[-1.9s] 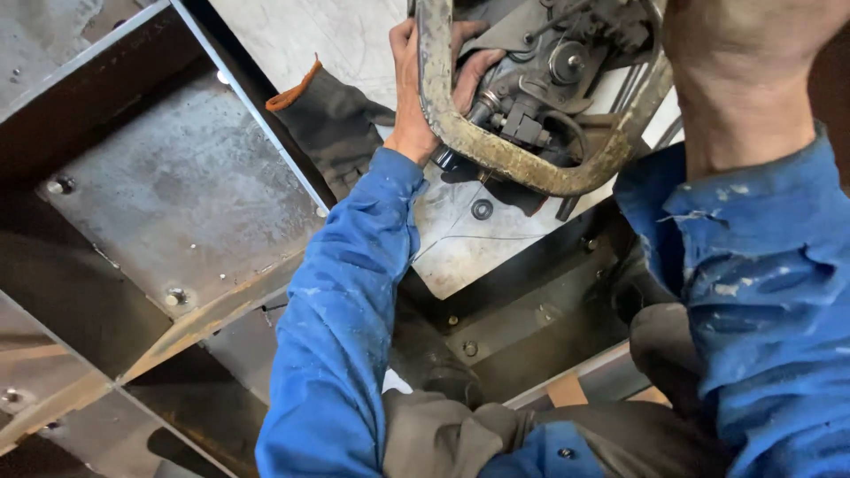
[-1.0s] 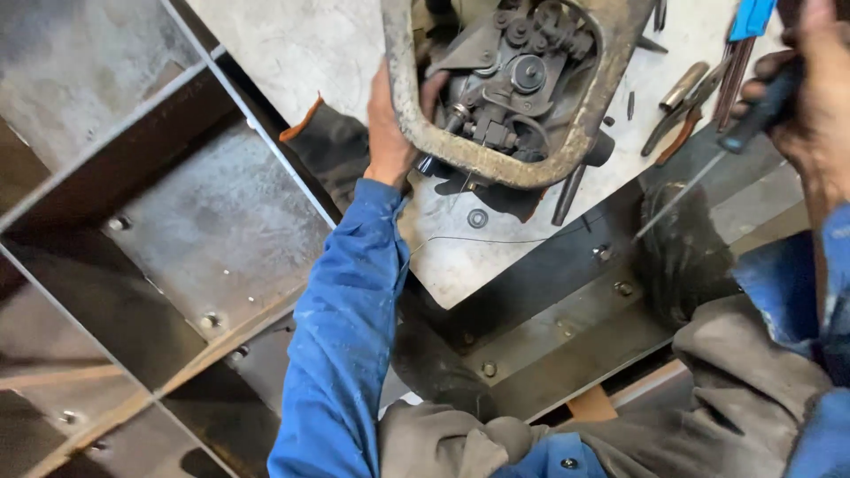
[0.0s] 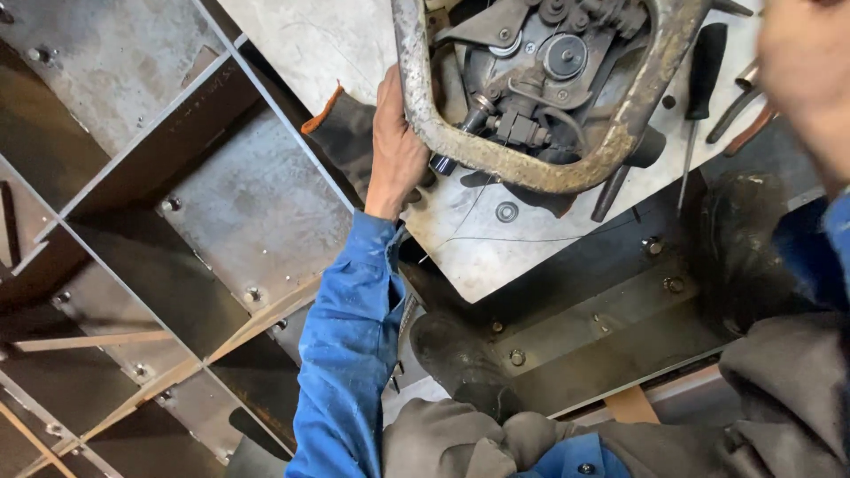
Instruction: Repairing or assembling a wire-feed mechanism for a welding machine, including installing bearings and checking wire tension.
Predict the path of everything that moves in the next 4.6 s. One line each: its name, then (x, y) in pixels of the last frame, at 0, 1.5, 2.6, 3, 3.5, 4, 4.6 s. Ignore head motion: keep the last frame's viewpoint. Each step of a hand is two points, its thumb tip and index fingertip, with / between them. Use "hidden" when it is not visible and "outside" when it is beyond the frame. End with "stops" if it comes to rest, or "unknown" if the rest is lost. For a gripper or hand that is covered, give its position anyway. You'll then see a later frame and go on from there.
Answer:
left hand: (433, 98)/(416, 56) (483, 133)/(465, 99) (450, 154)/(433, 131) (441, 149)/(428, 134) (451, 152)/(437, 131) (490, 131)/(468, 89) (483, 120)/(465, 96)
right hand: (757, 26)/(742, 25) (509, 125)/(505, 108) (501, 123)/(508, 104) (503, 120)/(511, 105) (503, 118)/(512, 100) (511, 87)/(480, 60) (501, 99)/(482, 69)

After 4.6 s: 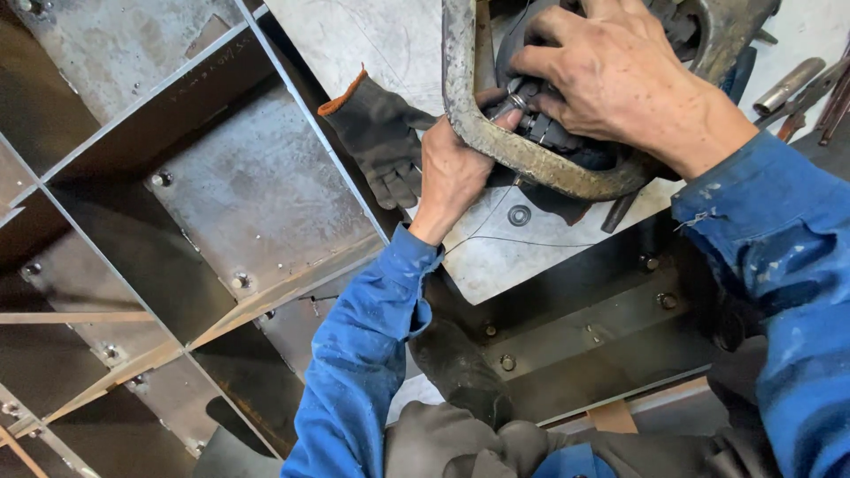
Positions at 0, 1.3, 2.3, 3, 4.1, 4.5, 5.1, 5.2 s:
metal-framed wire feeder unit: (574, 69) (575, 70) (581, 53) outside (647, 17) (652, 8) (656, 1) outside
left hand: (517, 118)/(499, 92) (515, 121)/(501, 88) outside/(459, 2) outside (605, 132)/(554, 125) (595, 134)/(560, 140) (620, 125)/(595, 86) (626, 114)/(596, 71)
right hand: (538, 98)/(524, 66) (539, 104)/(526, 63) outside outside (645, 105)/(619, 110) (642, 77)/(621, 97) (625, 83)/(620, 94) (625, 84)/(619, 94)

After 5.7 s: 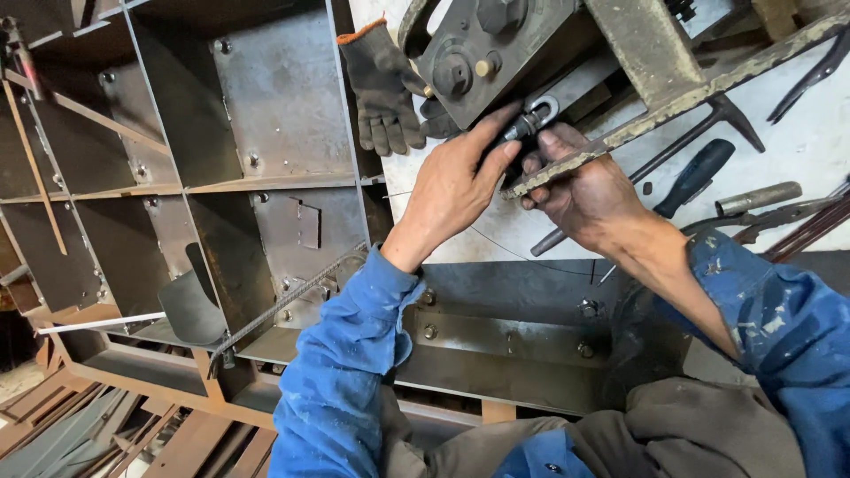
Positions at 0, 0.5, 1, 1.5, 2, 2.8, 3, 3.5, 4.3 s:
metal-framed wire feeder unit: (584, 69) (583, 66) (579, 65) (582, 66) (579, 68) (583, 57) (577, 59) (570, 89) (506, 105)
thin welding wire: (497, 244) (497, 244) (497, 244) (497, 244) (497, 244) hidden hidden hidden (468, 161)
left hand: (513, 146)/(512, 103) (514, 146)/(512, 102) (513, 150)/(512, 107) (511, 148)/(514, 102) (513, 147)/(514, 104) (530, 137)/(504, 114) (577, 125)/(539, 101) (513, 199)/(463, 122) (473, 164)/(488, 179)
right hand: (551, 132)/(537, 138) (549, 132)/(539, 141) (547, 131)/(540, 138) (549, 130)/(545, 140) (552, 117)/(543, 132) (591, 82)/(587, 70) (583, 90)/(581, 71) (549, 211)/(553, 215) (536, 161)/(506, 121)

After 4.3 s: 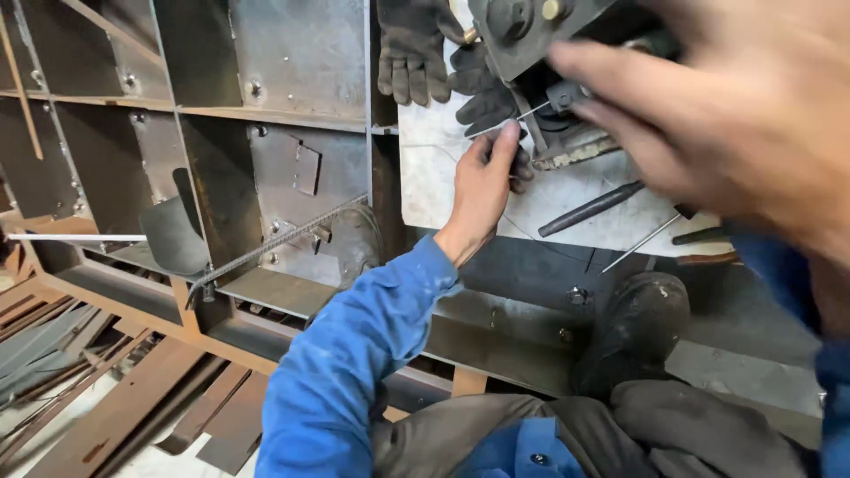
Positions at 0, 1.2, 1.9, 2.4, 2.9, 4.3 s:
metal-framed wire feeder unit: (578, 60) (555, 57) (556, 63) (556, 61) (560, 68) (622, 83)
thin welding wire: (505, 123) (474, 136) (482, 135) (488, 134) (484, 135) (476, 135)
left hand: (512, 127)/(523, 147) (498, 125)/(514, 130) (484, 138)/(517, 126) (506, 120)/(523, 126) (509, 118)/(525, 127) (520, 111)/(536, 121)
right hand: (605, 130)/(583, 77) (582, 66)/(564, 20) (587, 63)/(569, 25) (592, 59)/(571, 23) (582, 54)/(558, 16) (642, 51)/(639, 44)

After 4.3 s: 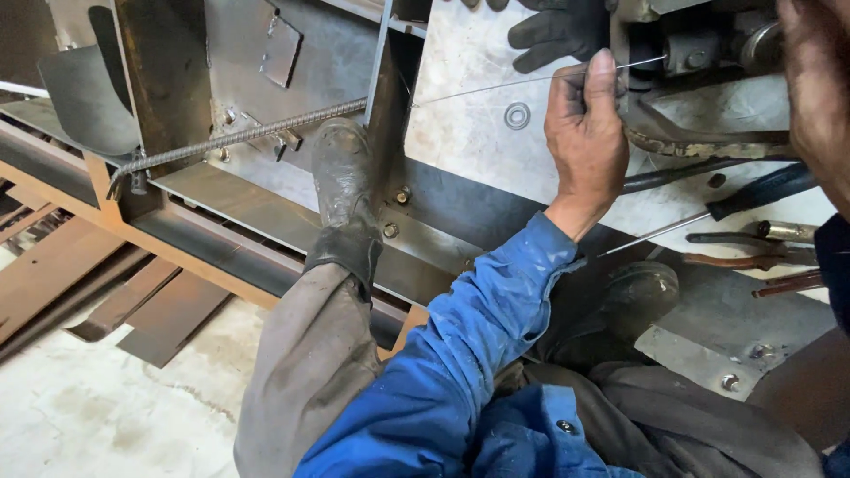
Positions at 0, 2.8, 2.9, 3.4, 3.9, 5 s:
metal-framed wire feeder unit: (704, 53) hidden (720, 66) (712, 59) stops
left hand: (605, 63)/(613, 80) (576, 69)/(596, 76) (573, 70)/(595, 77) (594, 68)/(610, 91) stops

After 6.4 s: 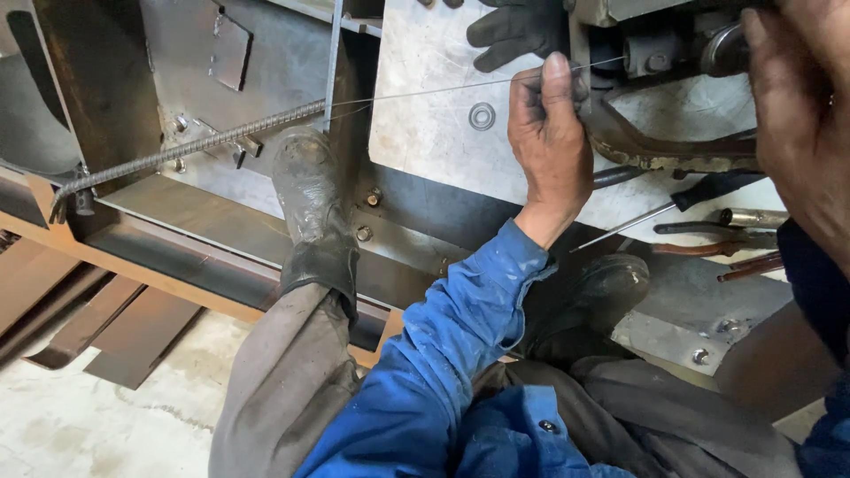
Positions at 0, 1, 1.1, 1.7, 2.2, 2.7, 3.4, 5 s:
thin welding wire: (498, 82) (499, 80) (498, 82) (497, 80) (477, 68) (481, 73) (474, 81) (480, 76)
left hand: (555, 70)/(572, 85) (551, 69)/(569, 82) (552, 69)/(569, 84) (546, 68)/(563, 82) (525, 60)/(548, 77) (524, 66)/(544, 77) (518, 71)/(539, 87) (537, 66)/(557, 80)
right hand: (760, 58)/(752, 18) (769, 48)/(755, 16) (762, 44)/(749, 5) (766, 47)/(757, 8) (778, 69)/(765, 34) (767, 57)/(759, 16) (780, 71)/(764, 32) (756, 49)/(746, 15)

